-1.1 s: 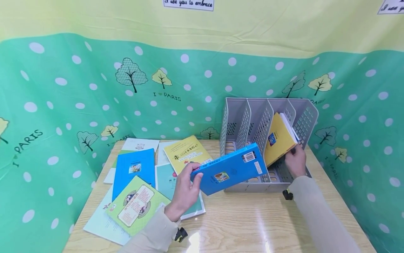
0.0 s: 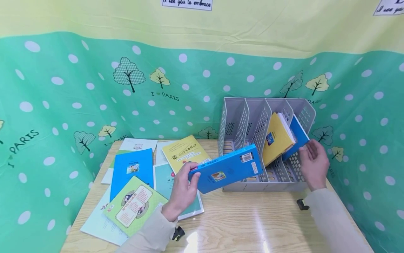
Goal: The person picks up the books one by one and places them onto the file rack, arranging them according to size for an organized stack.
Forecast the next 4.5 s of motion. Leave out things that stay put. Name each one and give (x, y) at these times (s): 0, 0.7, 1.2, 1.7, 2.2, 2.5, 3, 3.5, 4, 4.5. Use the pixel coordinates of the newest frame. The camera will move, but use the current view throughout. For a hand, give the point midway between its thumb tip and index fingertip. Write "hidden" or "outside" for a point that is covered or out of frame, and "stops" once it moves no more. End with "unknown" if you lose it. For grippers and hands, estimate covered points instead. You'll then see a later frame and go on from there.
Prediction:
blue book with picture and barcode: (226, 169) (226, 170) (227, 171) (229, 173) (230, 178) (230, 181) (231, 182) (231, 183) (232, 179) (238, 166)
left hand: (198, 170) (199, 171) (200, 171) (202, 172) (209, 176) (210, 177) (212, 179) (215, 179) (209, 174) (189, 184)
right hand: (309, 143) (295, 138) (269, 144) (242, 158) (231, 171) (231, 176) (234, 184) (237, 185) (241, 179) (254, 172)

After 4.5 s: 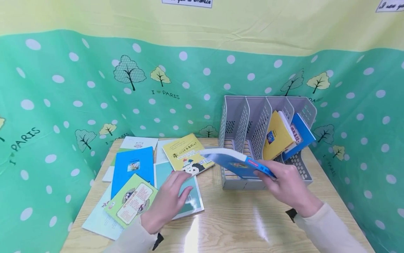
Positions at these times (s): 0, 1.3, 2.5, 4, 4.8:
blue book with picture and barcode: (238, 164) (296, 138) (294, 136) (275, 136) (273, 137)
light green book: (134, 204) (142, 208) stops
left hand: (189, 182) (135, 189) (131, 187) stops
right hand: (254, 170) (301, 153) (297, 145) (272, 145) (269, 147)

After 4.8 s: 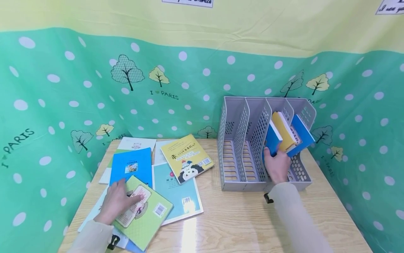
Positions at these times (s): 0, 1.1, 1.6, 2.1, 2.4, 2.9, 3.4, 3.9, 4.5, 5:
light green book: (141, 211) (141, 211) (141, 212) (143, 212) (146, 212) (157, 204) (169, 197) (179, 192) (190, 187) (200, 187)
left hand: (128, 189) (129, 189) (127, 188) (129, 182) (133, 179) (142, 172) (150, 169) (163, 168) (176, 167) (192, 170)
right hand: (269, 148) (271, 141) (268, 144) (269, 145) (272, 147) (276, 151) (271, 155) (251, 159) (236, 166) (218, 179)

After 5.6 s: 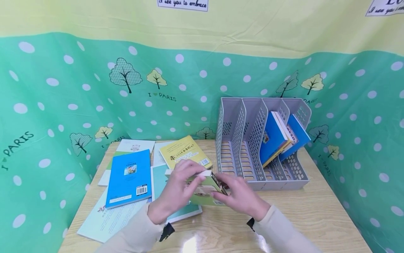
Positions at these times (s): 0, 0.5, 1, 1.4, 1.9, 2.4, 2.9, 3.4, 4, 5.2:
light green book: (206, 188) (208, 187) (208, 186) (209, 185) (213, 184) (215, 180) (228, 174) (247, 167) (270, 162) (294, 163)
left hand: (205, 176) (212, 182) (214, 184) (214, 183) (205, 176) (193, 167) (176, 173) (162, 177) (173, 179) (191, 174)
right hand: (209, 188) (209, 194) (210, 194) (212, 192) (218, 192) (222, 189) (234, 184) (251, 177) (273, 171) (297, 170)

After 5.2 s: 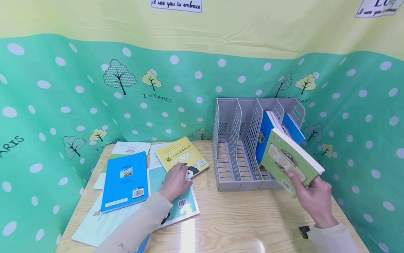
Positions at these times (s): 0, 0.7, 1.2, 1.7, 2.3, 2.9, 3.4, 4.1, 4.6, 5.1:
light green book: (289, 162) (304, 162) (310, 161) (307, 153) (299, 145) (292, 135) (289, 136) (287, 136) stops
right hand: (292, 169) (307, 169) (312, 167) (310, 158) (299, 150) (287, 144) (283, 143) (279, 142) unknown

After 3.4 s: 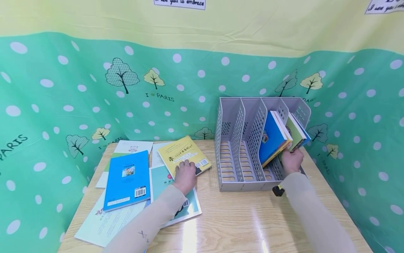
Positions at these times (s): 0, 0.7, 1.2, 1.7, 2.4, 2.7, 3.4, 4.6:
left hand: (191, 172) (191, 172) (191, 172) (191, 171) (191, 171) (191, 171) (191, 172) (177, 162)

